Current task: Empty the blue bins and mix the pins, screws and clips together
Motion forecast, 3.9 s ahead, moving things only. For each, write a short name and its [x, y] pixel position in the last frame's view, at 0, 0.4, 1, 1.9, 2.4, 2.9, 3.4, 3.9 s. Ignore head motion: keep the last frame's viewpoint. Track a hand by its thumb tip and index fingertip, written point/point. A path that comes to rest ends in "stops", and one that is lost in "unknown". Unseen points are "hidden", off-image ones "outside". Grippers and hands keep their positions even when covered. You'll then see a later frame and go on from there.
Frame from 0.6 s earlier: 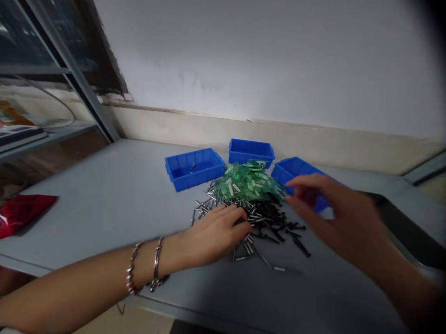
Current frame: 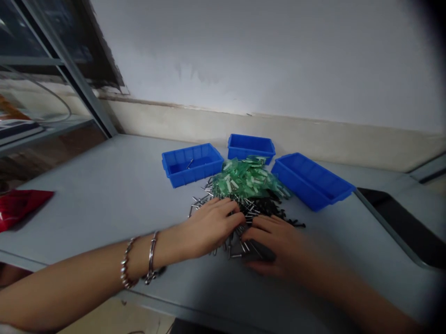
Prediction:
silver metal pin: hidden hidden hidden [246, 221] [248, 223] [225, 186] [196, 158] [196, 157]
left hand: [235, 225]/[240, 226] [233, 224]/[242, 224] [243, 221]/[246, 220] [241, 220]/[244, 220] [248, 227]/[250, 220] [226, 189]/[221, 189] [196, 159]/[191, 159] [196, 159]/[188, 162]
right hand: [248, 256]/[244, 247] [247, 239]/[246, 236] [251, 226]/[249, 227] [252, 224]/[255, 230] [256, 222]/[254, 232] [255, 223]/[249, 221] [244, 255]/[242, 247] [246, 258]/[243, 261]

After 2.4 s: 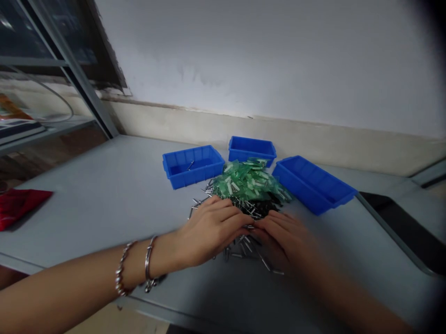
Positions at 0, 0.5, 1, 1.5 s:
silver metal pin: [249, 226] [226, 189] [197, 160] [197, 159]
left hand: [250, 231]/[252, 224] [227, 192]/[222, 191] [197, 161]/[192, 161] [197, 161]/[189, 164]
right hand: [258, 226]/[255, 236] [256, 226]/[250, 224] [245, 259]/[243, 251] [247, 263]/[244, 266]

